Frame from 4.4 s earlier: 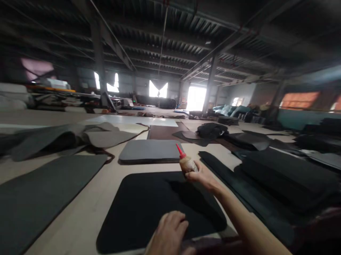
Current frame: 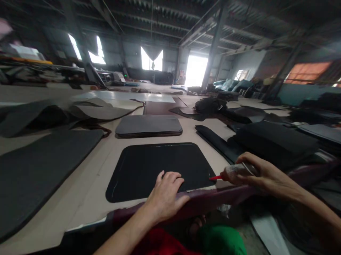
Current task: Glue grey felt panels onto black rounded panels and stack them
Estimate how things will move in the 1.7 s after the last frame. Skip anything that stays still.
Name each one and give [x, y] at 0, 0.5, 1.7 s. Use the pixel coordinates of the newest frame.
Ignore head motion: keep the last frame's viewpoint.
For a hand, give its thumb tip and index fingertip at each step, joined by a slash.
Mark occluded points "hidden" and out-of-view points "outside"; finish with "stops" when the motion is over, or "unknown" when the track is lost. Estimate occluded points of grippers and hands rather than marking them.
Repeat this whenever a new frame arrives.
glue bottle with red nozzle: [237, 173] [194, 173] [154, 141]
left hand: [185, 197]/[185, 183] [126, 170]/[132, 166] [101, 185]/[113, 171]
right hand: [235, 176]/[237, 167] [198, 175]/[197, 166] [153, 142]/[157, 137]

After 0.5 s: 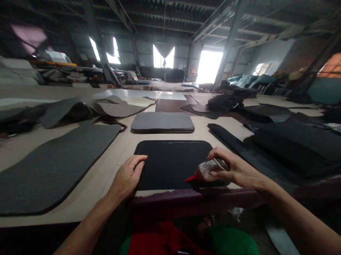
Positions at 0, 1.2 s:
glue bottle with red nozzle: [209, 171] [167, 137]
left hand: [143, 163]/[147, 159] [121, 174]/[130, 163]
right hand: [213, 173]/[212, 164] [166, 138]/[170, 133]

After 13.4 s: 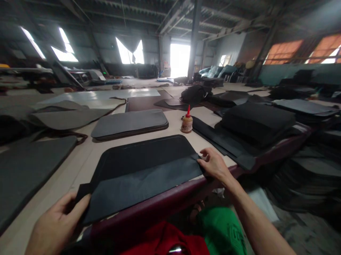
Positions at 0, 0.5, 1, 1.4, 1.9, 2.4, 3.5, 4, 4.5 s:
long black leather strip: [147, 184] [148, 182] [156, 180] [154, 182] [154, 181] [148, 186] [139, 186] stops
left hand: [83, 194]/[83, 198] [82, 194]/[86, 194] [87, 195]/[82, 205] [86, 199]/[84, 205] [84, 199]/[83, 199] [153, 198]/[150, 180] [98, 213]/[96, 190] unknown
right hand: [198, 160]/[199, 155] [199, 161]/[199, 162] unknown

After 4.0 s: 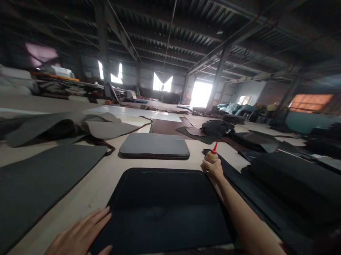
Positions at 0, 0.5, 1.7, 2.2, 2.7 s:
glue bottle with red nozzle: hidden hidden [133, 215] [124, 217] [166, 209]

